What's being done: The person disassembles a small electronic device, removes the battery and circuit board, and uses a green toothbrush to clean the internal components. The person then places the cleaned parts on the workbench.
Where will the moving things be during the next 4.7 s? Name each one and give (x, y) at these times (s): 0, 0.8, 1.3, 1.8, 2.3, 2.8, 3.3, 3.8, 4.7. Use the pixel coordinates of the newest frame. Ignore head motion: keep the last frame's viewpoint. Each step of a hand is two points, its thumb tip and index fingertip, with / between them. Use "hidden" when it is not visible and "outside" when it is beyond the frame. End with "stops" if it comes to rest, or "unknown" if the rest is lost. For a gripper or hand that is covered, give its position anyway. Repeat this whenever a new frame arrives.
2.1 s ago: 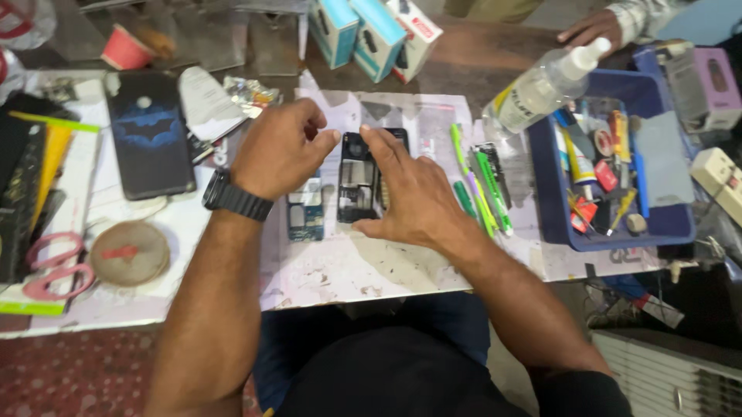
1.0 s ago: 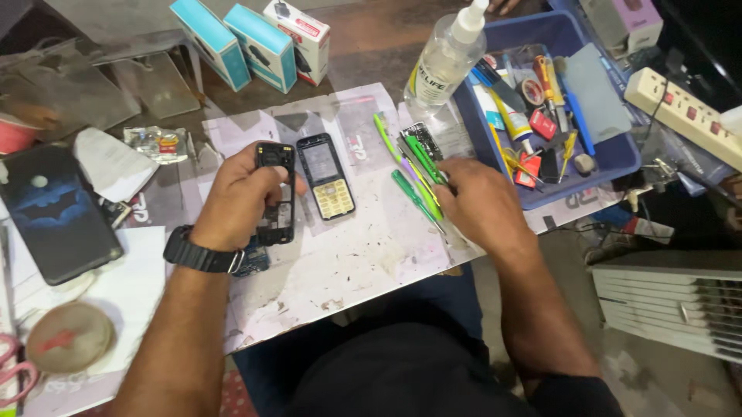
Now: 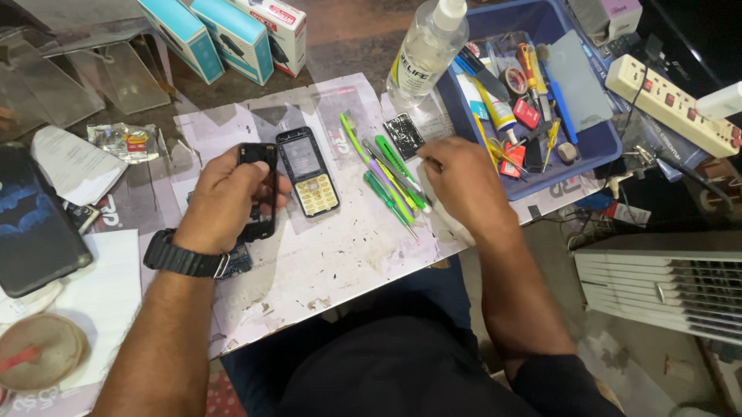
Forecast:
black phone rear housing: (257, 191) (257, 192) (268, 192) (258, 187) (246, 182) (231, 175) stops
phone battery: (403, 136) (404, 129) (347, 168) (326, 174) (322, 174) (256, 156) (256, 160) (259, 155) (234, 152)
green pen-style cutter: (401, 171) (401, 171) (401, 171) (401, 171) (401, 171) (401, 171) (401, 171) (399, 160) (408, 149)
left hand: (259, 166)/(274, 166) (259, 162)/(255, 162) (271, 168)/(243, 160) (301, 183)/(307, 160) (298, 181)/(302, 161) (253, 152)/(256, 151) (269, 163)/(254, 148) (262, 144)/(282, 136) (220, 141)/(255, 124)
right hand: (425, 162)/(421, 151) (405, 143)/(412, 127) (356, 169)/(350, 134) (340, 188)/(329, 160) (335, 184)/(327, 161) (411, 165)/(411, 146) (419, 179)/(421, 156) (408, 182)/(413, 178) (412, 168)/(406, 155)

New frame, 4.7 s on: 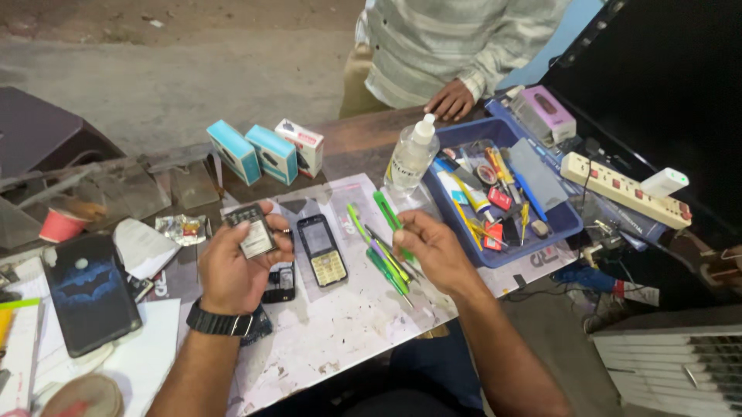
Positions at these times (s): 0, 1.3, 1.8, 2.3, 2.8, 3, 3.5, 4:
phone battery: (250, 229) (293, 258) (312, 273) (306, 270) stops
green pen-style cutter: (392, 220) (361, 271) (402, 265) (369, 267) (366, 264) stops
left hand: (240, 221)/(268, 207) (309, 272)/(317, 257) (317, 288)/(333, 278) (308, 278)/(329, 273) (309, 279)/(330, 274) (308, 279)/(330, 273) (307, 276)/(327, 274) (304, 277)/(324, 270)
right hand: (396, 235)/(391, 225) (372, 269)/(354, 250) (400, 275)/(364, 234) (333, 272)/(330, 260) stops

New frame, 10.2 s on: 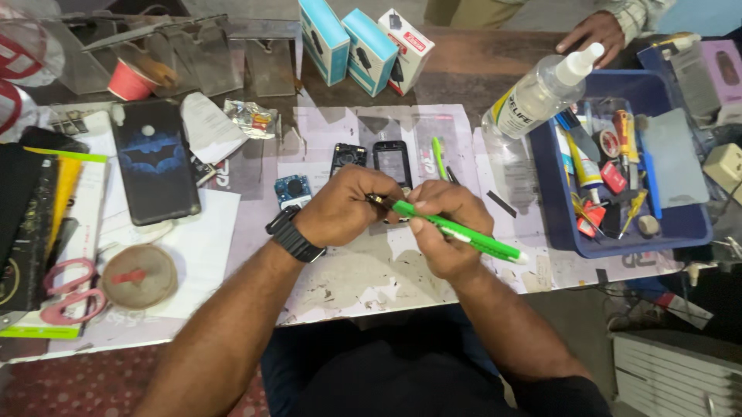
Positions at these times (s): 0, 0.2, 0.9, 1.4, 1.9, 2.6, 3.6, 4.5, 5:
phone battery: (379, 200) (381, 200) (381, 199) (378, 200) (381, 199) (381, 199) (373, 186) (400, 183) (405, 188)
green pen-style cutter: (457, 232) (457, 231) (459, 229) (451, 231) (460, 228) (458, 227) (501, 207) (474, 205) (509, 229)
left hand: (378, 211)/(403, 212) (378, 209)/(402, 210) (379, 208)/(403, 209) (380, 209)/(402, 208) (379, 208)/(402, 209) (380, 208)/(402, 209) (372, 199)/(394, 194) (399, 195)/(411, 177) (407, 193)/(403, 163)
right hand: (417, 215)/(425, 206) (413, 215)/(421, 205) (413, 214)/(421, 204) (406, 216)/(416, 207) (412, 214)/(421, 206) (411, 216)/(421, 207) (465, 184)/(483, 175) (448, 210)/(458, 172) (409, 201)/(416, 171)

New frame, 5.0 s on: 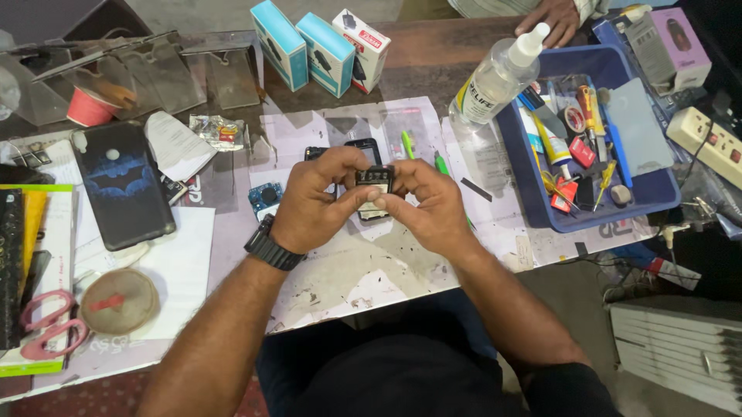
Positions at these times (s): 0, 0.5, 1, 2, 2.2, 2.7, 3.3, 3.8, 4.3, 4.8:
black phone rear housing: (318, 155) (318, 155) (318, 155) (318, 155) (318, 155) (318, 155) (340, 196) (333, 196) (331, 189) (320, 175)
phone battery: (373, 189) (387, 174) (402, 168) (408, 177) (408, 184) (412, 184) (407, 180) (404, 181) (411, 174) (438, 162)
left hand: (375, 193)/(367, 164) (331, 163)/(322, 144) (298, 153)/(283, 142) (303, 207)/(269, 197) (333, 189)/(299, 173) (344, 175)/(310, 150) (353, 178)/(315, 145) (350, 178)/(322, 154) (336, 171)/(324, 155) (323, 148)/(314, 143)
right hand: (379, 200)/(383, 171) (392, 183)/(402, 161) (406, 166)/(415, 138) (409, 179)/(415, 163) (409, 181)/(420, 164) (412, 181)/(424, 166) (410, 178)/(418, 166) (413, 174)/(418, 158) (424, 168)/(425, 154) (446, 169)/(449, 151)

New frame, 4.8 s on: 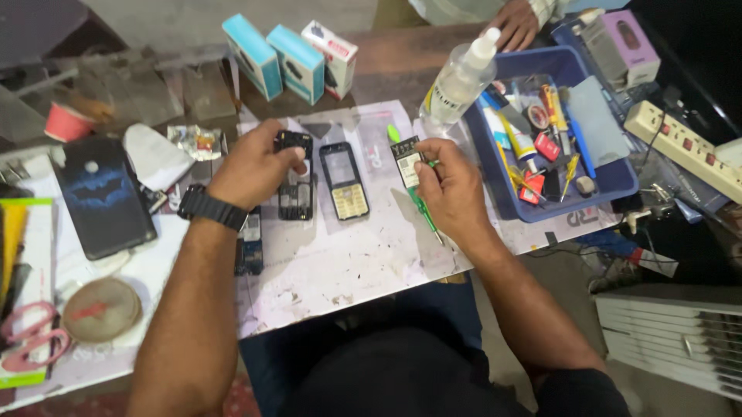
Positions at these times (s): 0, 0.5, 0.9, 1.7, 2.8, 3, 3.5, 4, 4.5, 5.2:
black phone rear housing: (296, 176) (295, 173) (298, 179) (298, 149) stops
phone front cover with keypad: (343, 182) (343, 182) (352, 185) (362, 163) (354, 165) (355, 171) (335, 160) (329, 163) (337, 172) (343, 191)
phone battery: (409, 161) (385, 171) stops
left hand: (299, 151)/(291, 147) (297, 152)/(287, 136) (300, 159)/(286, 138) (347, 165)/(348, 163) (340, 166)/(353, 160) (349, 184)/(355, 163) (338, 168)/(356, 136) (336, 180)/(344, 133) (350, 179)/(353, 120) (353, 186)/(364, 141)
right hand: (419, 168)/(420, 151) (377, 184)/(387, 165) (343, 216)/(365, 186) (358, 197)/(381, 158) (376, 197)/(377, 168) (374, 198)/(376, 172) (381, 187)/(389, 173) (469, 198)/(468, 183) (453, 187)/(454, 169) (417, 157)/(425, 160)

